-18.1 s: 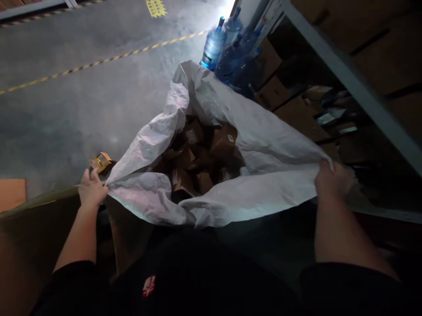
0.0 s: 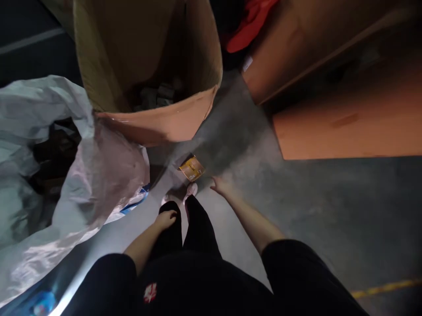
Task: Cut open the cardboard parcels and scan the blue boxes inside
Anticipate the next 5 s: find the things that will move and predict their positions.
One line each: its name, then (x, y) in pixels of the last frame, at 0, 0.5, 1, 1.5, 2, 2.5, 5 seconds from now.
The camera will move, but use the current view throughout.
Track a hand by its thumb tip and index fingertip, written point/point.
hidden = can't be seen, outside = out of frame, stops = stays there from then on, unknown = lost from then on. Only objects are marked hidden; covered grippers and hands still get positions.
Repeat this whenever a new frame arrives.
small cardboard box with yellow tape: (192, 169) (191, 170) (189, 171) outside hidden hidden hidden
large open carton holding blue boxes: (148, 70) (148, 70) (148, 70) (148, 70) (148, 70) (148, 70) (152, 15)

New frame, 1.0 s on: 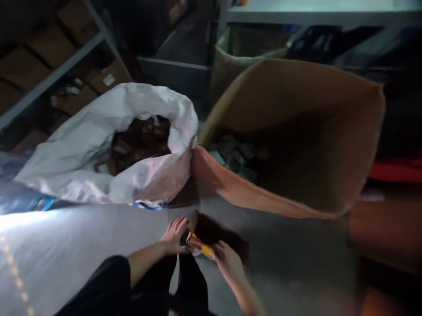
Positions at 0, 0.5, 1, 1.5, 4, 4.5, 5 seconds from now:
small cardboard box with yellow tape: (214, 239) (126, 131) hidden hidden hidden hidden hidden
large open carton holding blue boxes: (290, 140) (290, 140) (290, 140) (290, 140) (330, 113) (353, 90) (323, 78)
black office chair: hidden (404, 108) (404, 108) (404, 108) (404, 108) (374, 126) (381, 127)
left hand: (188, 258)/(189, 221) (117, 157)/(94, 135) (204, 183)/(206, 172) outside unknown
right hand: (213, 253)/(209, 256) (155, 200)/(141, 175) outside outside (322, 116)/(314, 118) outside outside

